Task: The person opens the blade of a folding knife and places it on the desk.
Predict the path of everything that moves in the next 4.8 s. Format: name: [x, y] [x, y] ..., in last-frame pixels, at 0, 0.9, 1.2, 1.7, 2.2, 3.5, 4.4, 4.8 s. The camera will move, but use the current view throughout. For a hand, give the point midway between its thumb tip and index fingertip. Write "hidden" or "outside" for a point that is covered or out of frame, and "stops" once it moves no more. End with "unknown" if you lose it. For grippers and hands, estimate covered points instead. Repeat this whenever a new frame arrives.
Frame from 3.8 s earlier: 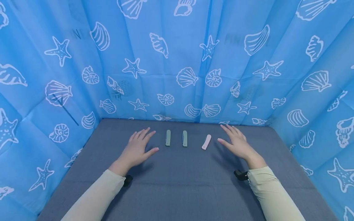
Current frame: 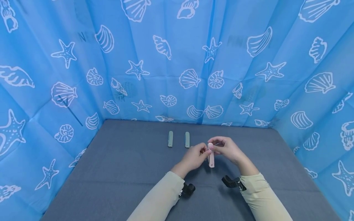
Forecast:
pink folding knife: [211, 156] [213, 155] [213, 151] [214, 145] [214, 141] [214, 140] [214, 140] [214, 147]
left hand: [213, 153] [211, 152] [207, 147] [201, 140] [198, 137] [195, 139] [195, 139] [196, 146]
right hand: [213, 144] [217, 143] [221, 140] [227, 137] [229, 133] [228, 135] [228, 138] [229, 145]

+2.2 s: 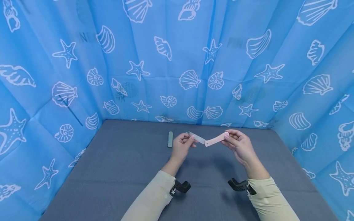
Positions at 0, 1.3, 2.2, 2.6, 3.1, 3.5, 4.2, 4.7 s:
pink folding knife: [214, 141] [214, 141] [214, 140] [213, 147] [213, 154] [214, 157] [216, 167] [216, 168]
left hand: [198, 138] [195, 139] [195, 139] [196, 147] [196, 154] [193, 151] [189, 140] [189, 139]
right hand: [228, 133] [228, 135] [228, 139] [229, 146] [228, 153] [229, 157] [231, 166] [231, 169]

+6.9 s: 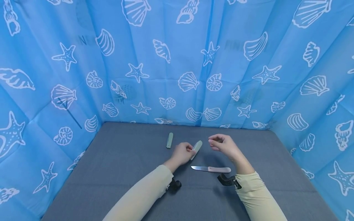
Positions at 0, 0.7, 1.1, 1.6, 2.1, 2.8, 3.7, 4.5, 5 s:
green folding knife: [196, 149] [200, 151] [200, 153] [199, 159] [198, 158] [201, 152] [203, 155] [202, 157] [202, 148]
left hand: [198, 151] [203, 151] [202, 154] [202, 158] [199, 154] [193, 147] [190, 152] [188, 154] [187, 146]
right hand: [212, 140] [209, 140] [206, 143] [202, 147] [204, 146] [213, 144] [215, 146] [213, 150] [216, 143]

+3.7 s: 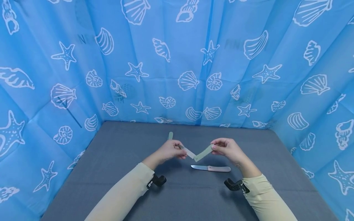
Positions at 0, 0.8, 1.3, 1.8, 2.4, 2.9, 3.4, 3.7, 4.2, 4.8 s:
green folding knife: [202, 154] [202, 156] [202, 148] [201, 139] [198, 144] [197, 149] [195, 153] [194, 154] [193, 157] [192, 159]
left hand: [189, 152] [188, 153] [186, 146] [185, 139] [183, 142] [182, 147] [180, 152] [175, 149] [170, 142] [171, 138]
right hand: [215, 146] [213, 150] [216, 143] [216, 136] [213, 143] [212, 148] [209, 152] [209, 154] [207, 156] [207, 159]

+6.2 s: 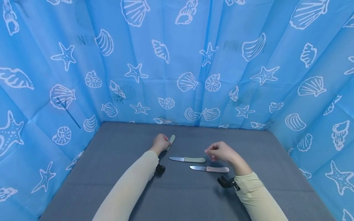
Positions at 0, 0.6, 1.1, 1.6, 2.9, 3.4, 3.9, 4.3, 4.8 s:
green folding knife: [171, 142] [174, 144] [177, 146] [182, 148] [181, 157] [184, 154] [184, 149] [185, 149] [185, 152]
left hand: [173, 143] [176, 145] [180, 146] [186, 148] [182, 155] [176, 152] [171, 147] [172, 147] [171, 151]
right hand: [209, 153] [205, 144] [197, 139] [191, 139] [187, 146] [195, 144] [199, 145] [200, 145] [198, 148]

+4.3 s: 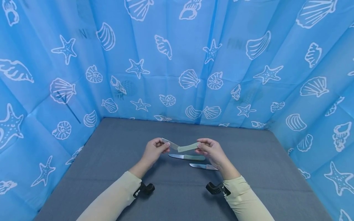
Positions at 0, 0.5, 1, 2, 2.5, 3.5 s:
green folding knife: [186, 147] [186, 150] [187, 155] [183, 144] [178, 153] [168, 163]
left hand: [172, 145] [171, 148] [170, 157] [168, 145] [161, 153] [151, 163]
right hand: [201, 143] [199, 146] [199, 149] [199, 142] [192, 153] [182, 164]

